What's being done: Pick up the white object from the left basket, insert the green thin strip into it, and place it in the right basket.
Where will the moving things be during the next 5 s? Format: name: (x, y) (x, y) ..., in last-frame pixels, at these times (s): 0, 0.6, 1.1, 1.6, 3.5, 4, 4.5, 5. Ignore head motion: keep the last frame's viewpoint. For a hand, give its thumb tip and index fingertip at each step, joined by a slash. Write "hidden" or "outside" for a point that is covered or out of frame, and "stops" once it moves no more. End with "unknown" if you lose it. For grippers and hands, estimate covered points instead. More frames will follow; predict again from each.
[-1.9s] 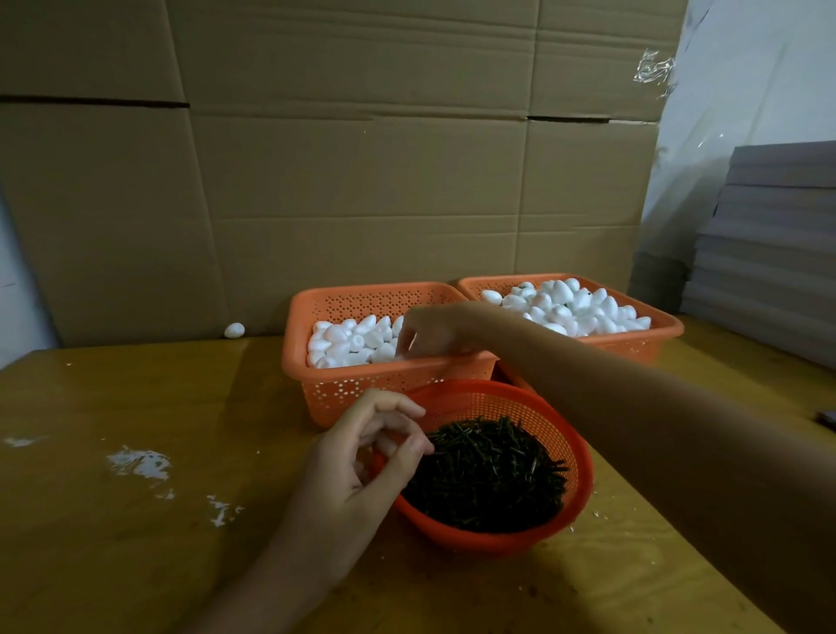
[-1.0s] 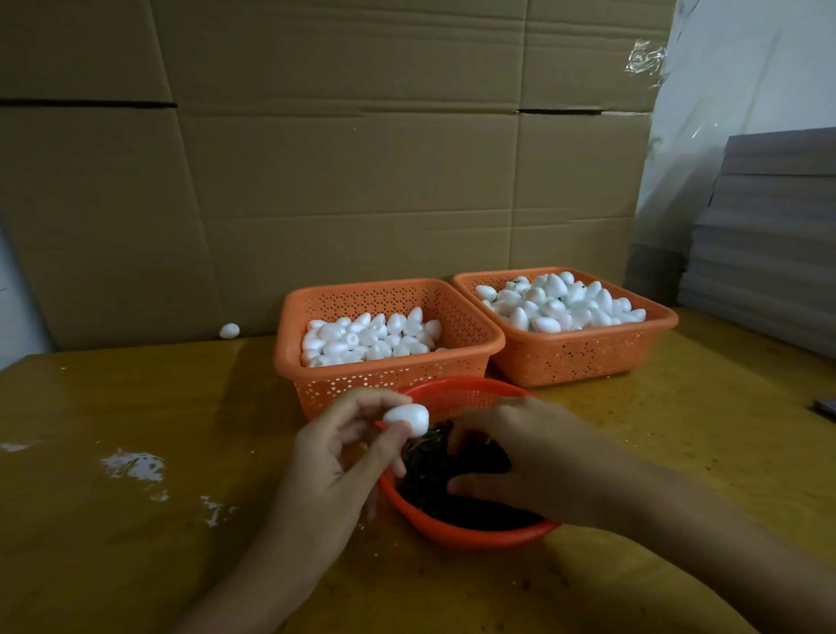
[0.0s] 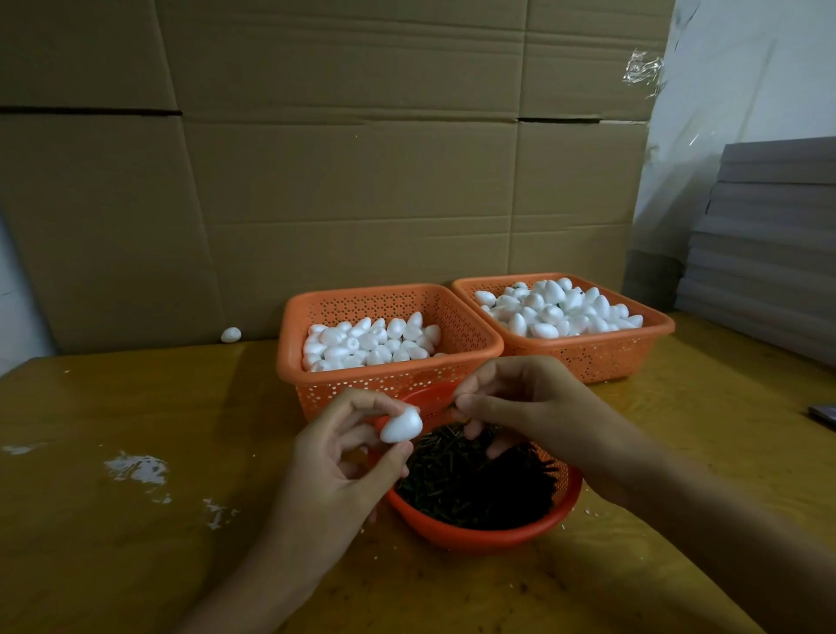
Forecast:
left hand: (415, 446)/(400, 415) (418, 452)/(406, 420) (418, 430)/(398, 412) (408, 430)/(396, 411) unknown
right hand: (462, 407)/(458, 408) (465, 408)/(462, 408) (458, 423)/(455, 417) (459, 420)/(457, 415) (520, 268)/(525, 256) unknown

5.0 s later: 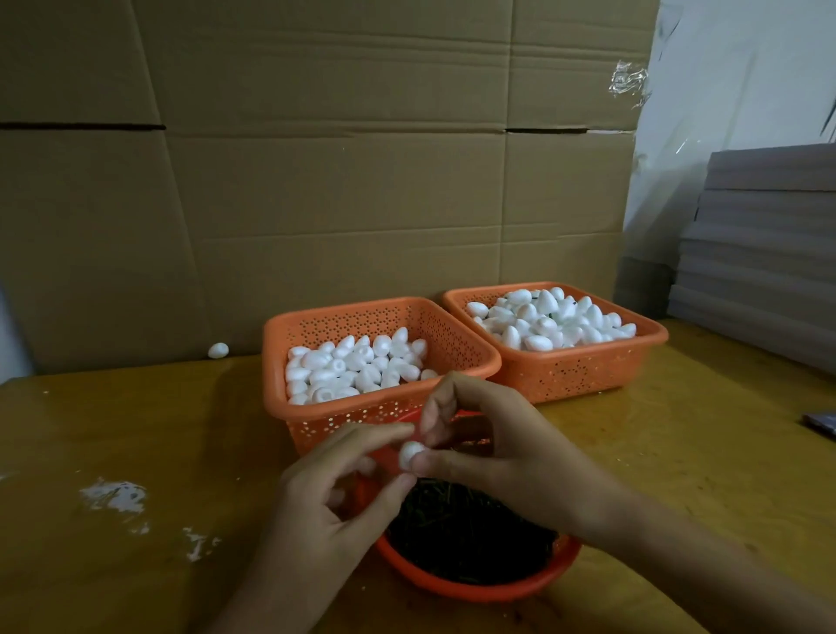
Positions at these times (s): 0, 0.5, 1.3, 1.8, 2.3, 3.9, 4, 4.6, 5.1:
white foam egg: (413, 456) (408, 459) (392, 437) (373, 433) (380, 439) (564, 291) (560, 285) hidden hidden
left hand: (411, 487)/(414, 429) (407, 461)/(418, 443) (383, 457)/(400, 413) (378, 452)/(386, 395) (372, 448)/(362, 433) (411, 489)/(420, 459) (409, 487)/(419, 458) unknown
right hand: (416, 458)/(428, 434) (452, 502)/(436, 480) (449, 428)/(442, 417) (454, 423)/(458, 417) (449, 432)/(453, 420) (589, 295)/(585, 301) (589, 284)/(585, 295) unknown

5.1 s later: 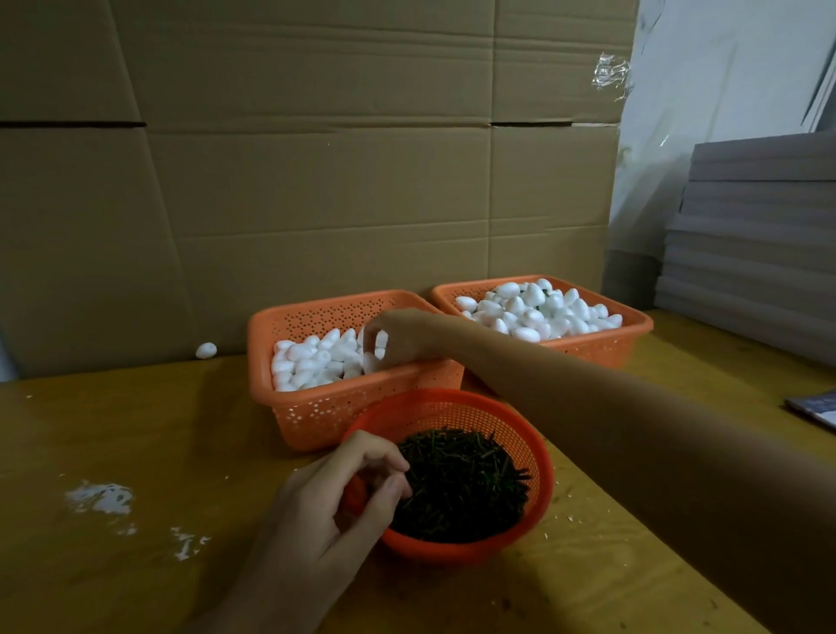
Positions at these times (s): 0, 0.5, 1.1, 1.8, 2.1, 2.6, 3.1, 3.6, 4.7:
white foam egg: hidden (387, 431) (381, 436) (389, 454) (387, 451) (391, 459) (389, 455) (377, 441) (391, 451)
thin green stem: hidden hidden hidden hidden hidden hidden hidden (419, 426) (415, 445)
left hand: (402, 481)/(413, 477) (410, 465)/(389, 396) (383, 456)/(382, 429) (401, 477)/(395, 441) (399, 480)/(397, 438) (408, 478)/(397, 442) (403, 465)/(403, 443) (381, 448)/(363, 431) (398, 473)/(385, 443)
right hand: (379, 360)/(367, 349) (394, 446)/(382, 406) (431, 476)/(416, 418) (431, 460)/(437, 449) (427, 426)/(439, 424) (432, 456)/(429, 432) (432, 450)/(426, 450) (439, 418)/(440, 417) (423, 451)/(421, 438)

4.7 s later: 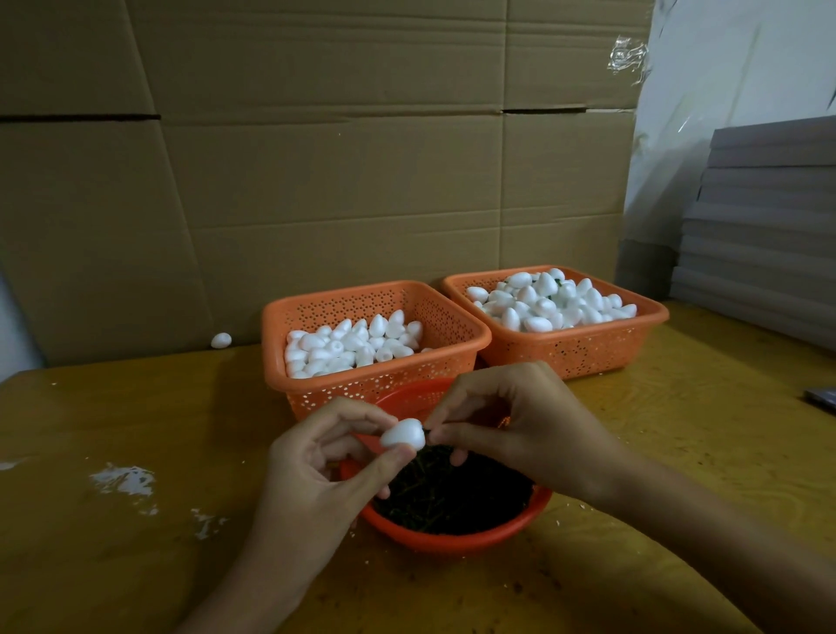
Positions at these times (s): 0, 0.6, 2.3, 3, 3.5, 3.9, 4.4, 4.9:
white foam egg: (404, 437) (476, 305) hidden hidden hidden hidden hidden hidden
white foam egg: hidden hidden (388, 347) (416, 441) (402, 436) (395, 434) (380, 431) (381, 440)
left hand: (411, 458)/(398, 428) (406, 446)/(392, 381) (433, 470)/(432, 451) (410, 450)/(424, 402) (399, 453)/(419, 439) (397, 443)/(411, 423) (386, 436)/(392, 415) (395, 464)/(394, 430)
right hand: (436, 437)/(434, 425) (495, 329)/(505, 319) (398, 346)/(383, 331) (427, 456)/(400, 427) (412, 456)/(419, 421) (431, 486)/(414, 469) (437, 469)/(416, 434) (436, 447)/(416, 438)

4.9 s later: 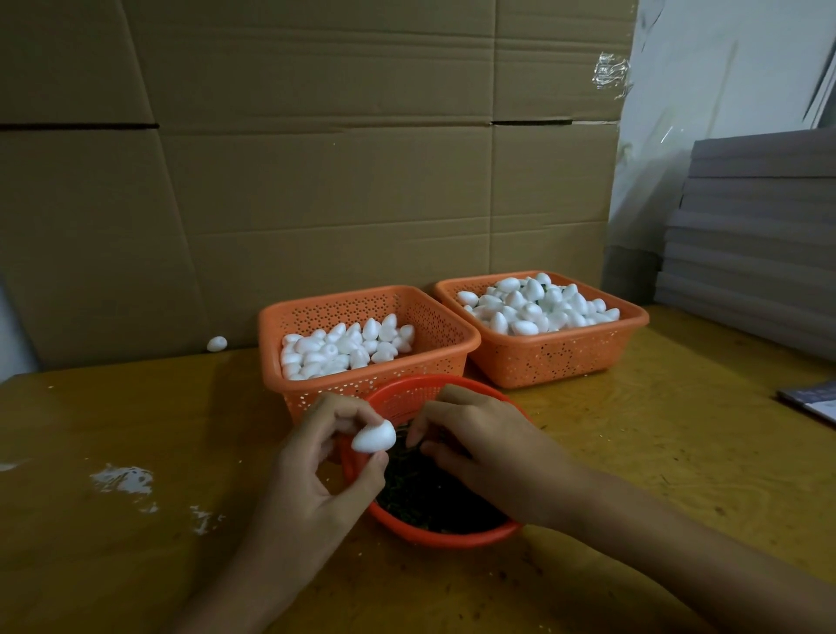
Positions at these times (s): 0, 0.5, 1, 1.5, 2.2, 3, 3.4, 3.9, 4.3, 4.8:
white foam egg: (374, 437) (377, 439) (369, 428) (371, 422) (372, 427) (404, 394) (582, 258) hidden hidden hidden
thin green stem: hidden hidden (400, 426) (402, 412) (400, 424) (425, 405) (590, 271) hidden hidden hidden
left hand: (387, 459)/(386, 428) (393, 464)/(399, 436) (391, 452)/(378, 419) (386, 444)/(370, 416) (398, 448)/(373, 421) (393, 464)/(370, 383) (393, 460)/(376, 428) stops
right hand: (426, 444)/(407, 436) (423, 447)/(393, 423) (412, 429)/(414, 424) (423, 416)/(424, 405) (418, 421)/(414, 417) (421, 409)/(424, 403) (587, 272)/(591, 273) (541, 238)/(540, 244) (383, 364)/(380, 358) (390, 360)/(392, 354)

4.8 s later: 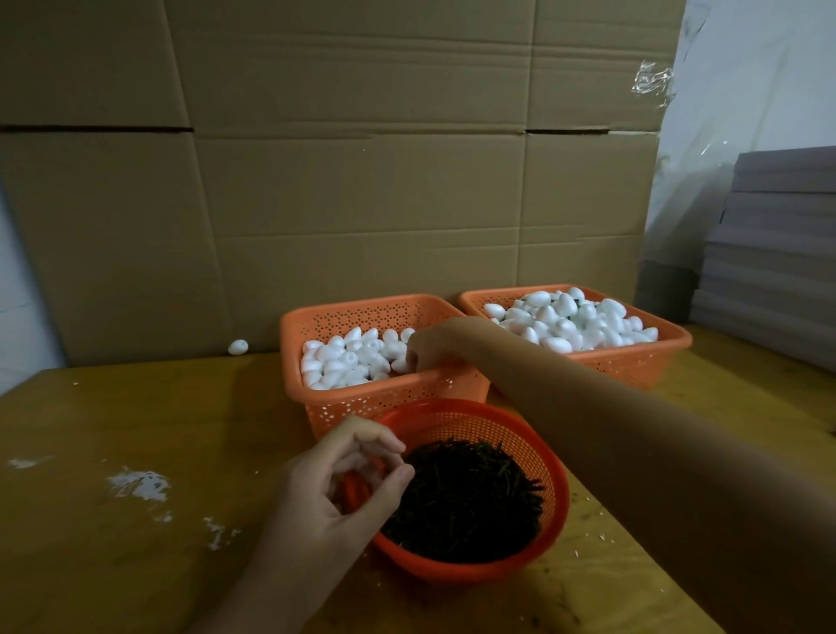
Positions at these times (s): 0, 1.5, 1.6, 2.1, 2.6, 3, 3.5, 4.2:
white foam egg: hidden (410, 456) (411, 457) (409, 456) (407, 452) (390, 441) (389, 441) (390, 449)
left hand: (412, 478)/(405, 456) (411, 456)/(419, 424) (412, 463)/(423, 431) (405, 462)/(420, 436) (408, 458)/(422, 439) (387, 445)/(398, 426) (401, 467)/(399, 434) (406, 459)/(404, 443)
right hand: (412, 372)/(414, 365) (419, 521)/(409, 488) (425, 517)/(407, 494) (427, 522)/(404, 490) (436, 478)/(425, 479) (441, 440)/(430, 434) (445, 441)/(445, 437) (447, 433)/(448, 430)

